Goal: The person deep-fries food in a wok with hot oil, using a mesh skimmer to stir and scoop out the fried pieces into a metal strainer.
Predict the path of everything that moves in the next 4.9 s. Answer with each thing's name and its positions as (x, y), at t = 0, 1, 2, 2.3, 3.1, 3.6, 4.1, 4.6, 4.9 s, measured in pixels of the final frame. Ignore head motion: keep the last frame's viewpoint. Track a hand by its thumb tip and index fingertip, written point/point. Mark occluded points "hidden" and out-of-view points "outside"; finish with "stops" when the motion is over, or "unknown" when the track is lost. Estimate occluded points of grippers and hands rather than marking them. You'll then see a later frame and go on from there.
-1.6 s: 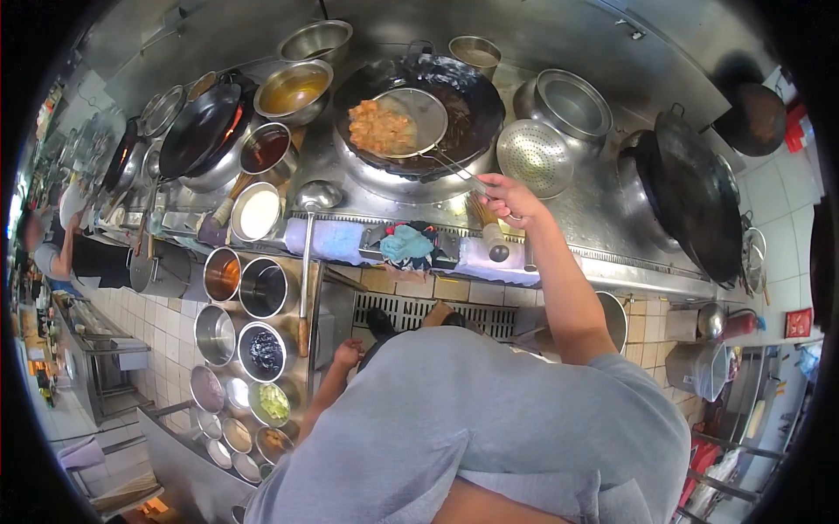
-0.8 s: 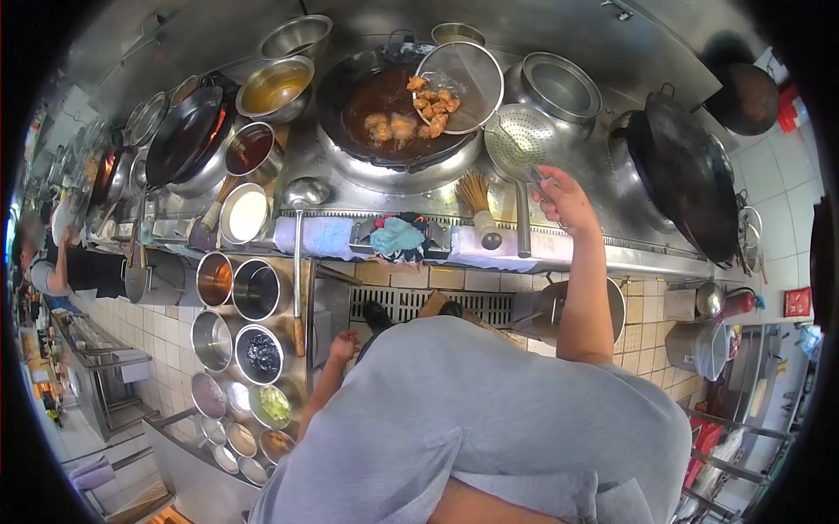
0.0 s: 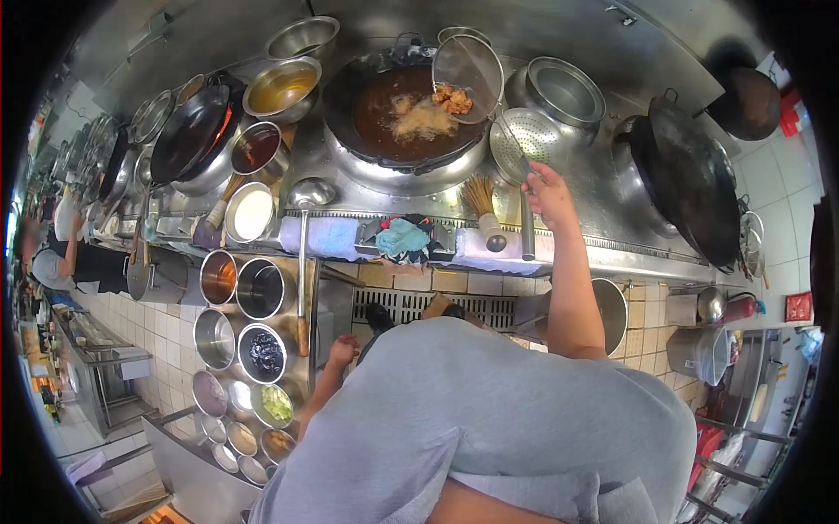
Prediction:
wire mesh skimmer with long handle: (468, 79) (487, 42) (468, 57) (499, 51) (506, 53) (502, 60) (511, 27) (511, 57) (528, 143)
batch of golden fried food pieces: (430, 113) (412, 113) stops
left hand: (355, 342)/(355, 334) (357, 336)/(357, 332) (355, 352)/(355, 347) (352, 347)/(353, 340) (353, 341)/(353, 334) (355, 342)/(355, 337) (351, 346)/(351, 339) (357, 351)/(355, 345) (367, 363)/(366, 357)
right hand: (531, 177)/(529, 165) (555, 170)/(552, 157) (511, 164)/(509, 153) (531, 160)/(528, 148) (543, 164)/(541, 153) (535, 168)/(530, 159) (541, 129)/(538, 120) (539, 132)/(541, 120) (562, 236)/(569, 219)

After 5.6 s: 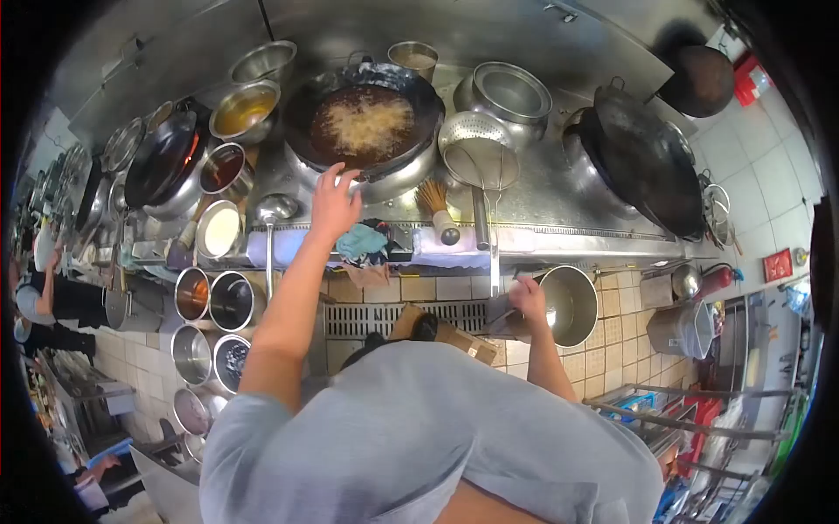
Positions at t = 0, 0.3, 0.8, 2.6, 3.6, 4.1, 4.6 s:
left hand: (356, 197)/(356, 176) (353, 201)/(352, 169) (342, 308)/(335, 275) (314, 366)/(308, 355) stops
right hand: (520, 286)/(515, 279) (479, 380)/(478, 376) (455, 375)/(454, 374) (462, 357)/(463, 354) (462, 340)/(460, 342) stops

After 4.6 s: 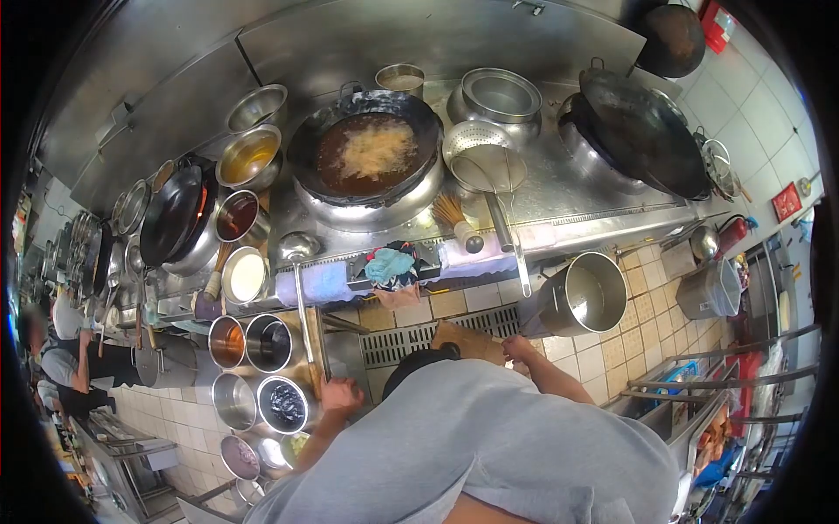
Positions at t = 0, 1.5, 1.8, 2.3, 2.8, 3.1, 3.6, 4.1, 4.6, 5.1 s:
right hand: (503, 345)/(501, 347) (505, 344)/(504, 346) (506, 344)/(505, 347) (505, 344)/(505, 347) (506, 345)/(505, 352) (503, 353)/(505, 349) (539, 406)/(525, 404) (620, 422)/(590, 427) (585, 421)/(568, 413) (542, 309)/(539, 321)

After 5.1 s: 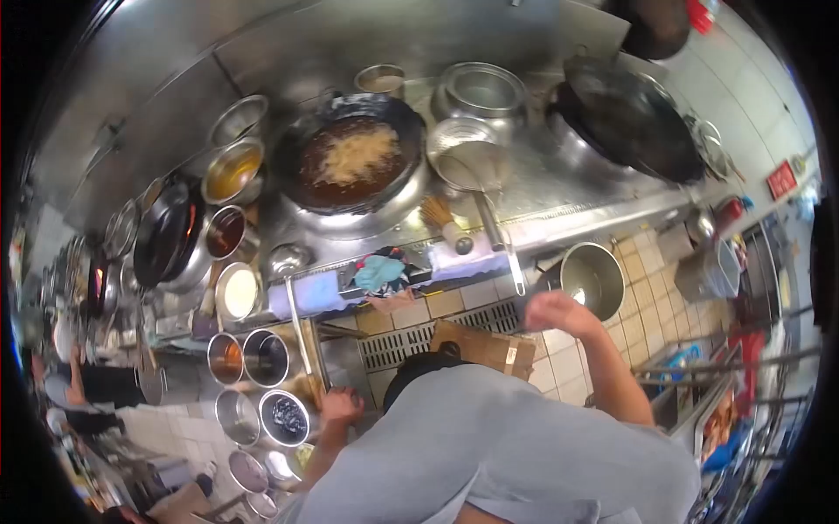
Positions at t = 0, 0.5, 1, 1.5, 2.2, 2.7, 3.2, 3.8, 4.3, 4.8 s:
wire mesh skimmer with long handle: (473, 166) (475, 157) (398, 84) (377, 132) (343, 153) (346, 155) (332, 125) (339, 150) (317, 159) (419, 92)
batch of golden fried food pieces: (357, 155) (357, 155) (357, 155) (347, 158) (328, 179) (347, 187) (347, 162) stops
right hand: (533, 312)/(532, 324) (525, 231)/(528, 210) (474, 145)/(470, 149) (416, 185)/(415, 186) (437, 199)/(428, 191) (466, 202)/(456, 187) (501, 196)/(482, 176) (421, 209)/(418, 196) (418, 217)/(416, 207) (502, 214)/(501, 196)

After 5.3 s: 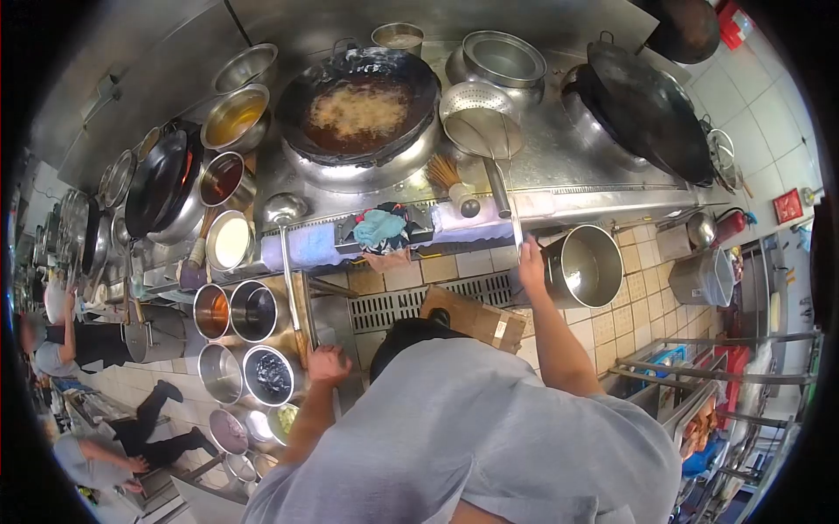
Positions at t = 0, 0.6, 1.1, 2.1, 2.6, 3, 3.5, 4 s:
right hand: (522, 244)/(526, 236) (496, 288)/(495, 291) (491, 296)/(490, 300) stops

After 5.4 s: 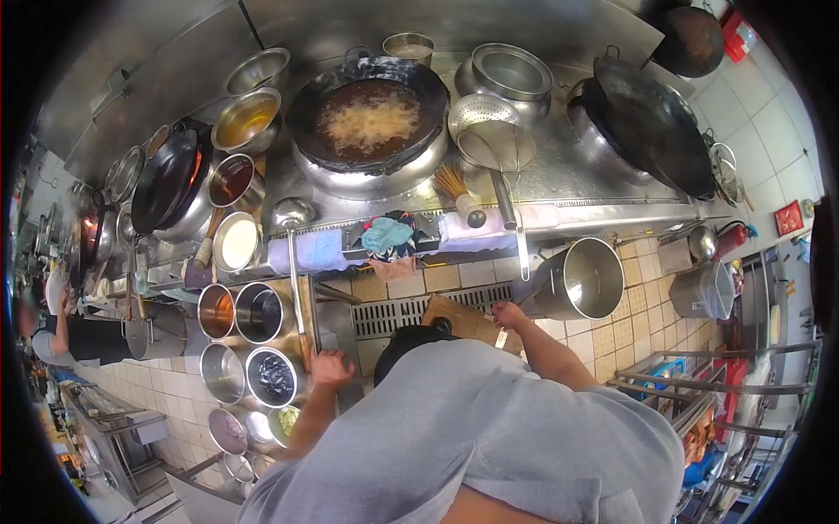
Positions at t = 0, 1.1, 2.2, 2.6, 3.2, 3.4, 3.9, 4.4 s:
wire mesh skimmer with long handle: (497, 147) (497, 147) (497, 147) (497, 147) (441, 51) (421, 66) (358, 121) (357, 108)
batch of golden fried food pieces: (370, 123) (370, 123) (370, 123) (370, 123) (370, 123) (370, 123) (339, 128) (350, 130)
right hand: (492, 310)/(490, 313) (493, 310)/(490, 312) (493, 311)/(490, 312) (537, 252)/(530, 255) (522, 162)/(513, 138) (510, 131)/(497, 109) (433, 162)/(427, 156) (461, 157)/(450, 150)

